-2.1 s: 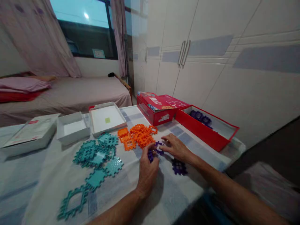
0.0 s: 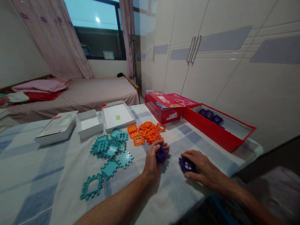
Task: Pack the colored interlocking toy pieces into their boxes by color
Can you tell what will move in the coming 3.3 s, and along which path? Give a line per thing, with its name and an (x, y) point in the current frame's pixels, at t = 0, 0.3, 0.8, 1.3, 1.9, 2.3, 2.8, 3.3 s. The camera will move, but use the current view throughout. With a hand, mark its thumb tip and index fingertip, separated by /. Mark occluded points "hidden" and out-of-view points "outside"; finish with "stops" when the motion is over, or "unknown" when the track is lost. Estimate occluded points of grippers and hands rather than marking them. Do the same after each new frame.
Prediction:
bunch of purple toy pieces: (161, 155) (162, 155) (159, 153) (175, 144) (208, 114) (214, 117) stops
single purple toy piece: hidden hidden hidden hidden (203, 177) (200, 177) (195, 174) hidden
left hand: (160, 145)/(162, 142) (161, 146)/(162, 142) (152, 139)/(162, 141) (158, 139)/(169, 139) (207, 211)/(216, 190) (202, 216)/(206, 188) (187, 182)/(196, 178) (194, 194)/(189, 178)
right hand: (185, 171)/(179, 156) (187, 167)/(183, 156) (157, 163)/(155, 143) (177, 147)/(174, 137) (204, 118)/(209, 113) (218, 116)/(224, 106) (199, 185)/(187, 168) (210, 115)/(215, 110)

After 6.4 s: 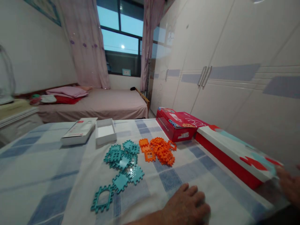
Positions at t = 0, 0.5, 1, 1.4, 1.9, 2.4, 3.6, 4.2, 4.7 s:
white rectangular box: (106, 131) (106, 131) (107, 128) (114, 130) (203, 182) (214, 170) (215, 159) stops
left hand: outside/(205, 211) outside/(204, 210) (112, 136)/(113, 133) (120, 140)/(120, 139) (202, 213)/(203, 216) (172, 190)/(182, 187) (163, 176)/(168, 171) (159, 171)/(160, 158) (159, 172)/(159, 158)

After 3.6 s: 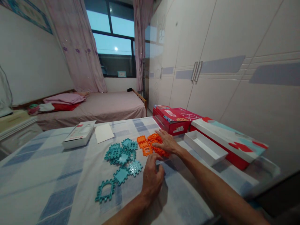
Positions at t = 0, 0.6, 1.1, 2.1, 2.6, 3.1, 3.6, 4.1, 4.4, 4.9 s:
large bunch of orange toy pieces: (159, 146) (155, 144) (156, 144) (201, 137) (203, 143) (202, 142) (203, 143) (201, 142) (204, 145) (205, 145)
left hand: (159, 167)/(163, 162) (155, 163)/(156, 152) (155, 164)/(156, 151) (156, 162)/(156, 153) (156, 162)/(158, 153) (158, 162)/(160, 156) (158, 162)/(161, 157) stops
right hand: (153, 145)/(156, 132) (153, 151)/(153, 139) (156, 145)/(155, 140) (199, 131)/(201, 130) (211, 137)/(207, 137) (201, 135)/(196, 133) (199, 134)/(196, 135) (206, 149)/(202, 148) (210, 143)/(206, 143) (210, 138)/(209, 138)

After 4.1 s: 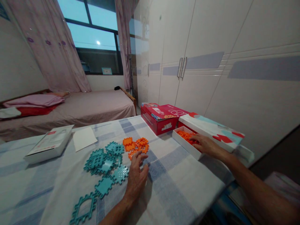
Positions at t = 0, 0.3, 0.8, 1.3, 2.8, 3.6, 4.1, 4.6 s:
small bunch of orange toy pieces: (141, 146) (141, 146) (141, 146) (141, 146) (142, 148) (141, 149) (140, 153) (138, 156)
left hand: (147, 164)/(149, 158) (147, 164)/(150, 158) (147, 164)/(151, 159) (147, 165)/(151, 160) (139, 159)/(131, 147) (140, 158)/(135, 148) unknown
right hand: (194, 144)/(190, 143) (197, 137)/(194, 137) (197, 133)/(196, 132) (191, 137)/(188, 134) (148, 141)/(147, 143) (146, 143)/(148, 145) (143, 146)/(146, 148) (143, 149)/(143, 150)

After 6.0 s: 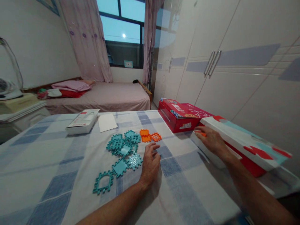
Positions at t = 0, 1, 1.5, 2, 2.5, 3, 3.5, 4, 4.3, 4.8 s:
few orange toy pieces: (149, 136) (149, 136) (142, 134) (145, 134) (150, 134) (218, 142) (218, 147) hidden hidden hidden
left hand: (157, 155)/(161, 147) (156, 156)/(161, 148) (157, 156)/(161, 149) (156, 156)/(161, 149) (157, 155)/(162, 150) (158, 155)/(162, 151) (159, 154)/(163, 152) (158, 156)/(163, 152) (159, 159)/(166, 153) (114, 125)/(111, 122)
right hand: (195, 133)/(193, 129) (161, 134)/(159, 135) (145, 137)/(142, 128) (146, 136)/(145, 129) (150, 139)/(149, 132) (212, 143)/(212, 135) (222, 146)/(218, 144) (213, 139)/(210, 138) (184, 142)/(181, 139) (176, 148)/(174, 146)

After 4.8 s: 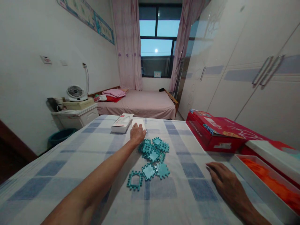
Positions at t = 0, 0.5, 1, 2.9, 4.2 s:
white card lid with printed picture: (138, 124) (138, 124) (159, 119) (273, 178) (290, 190)
white box with gray interior: (122, 126) (122, 126) (122, 126) (122, 126) (191, 156)
white card lid with red logo: (123, 120) (123, 120) (123, 120) (123, 120) (192, 148)
left hand: (146, 131)/(143, 128) (146, 131)/(141, 130) (151, 123)/(152, 117) outside/(195, 193) (184, 165)/(178, 145)
right hand: (211, 170)/(207, 167) (211, 172)/(207, 168) (210, 166)/(210, 154) (272, 185)/(278, 176) (206, 171)/(203, 152)

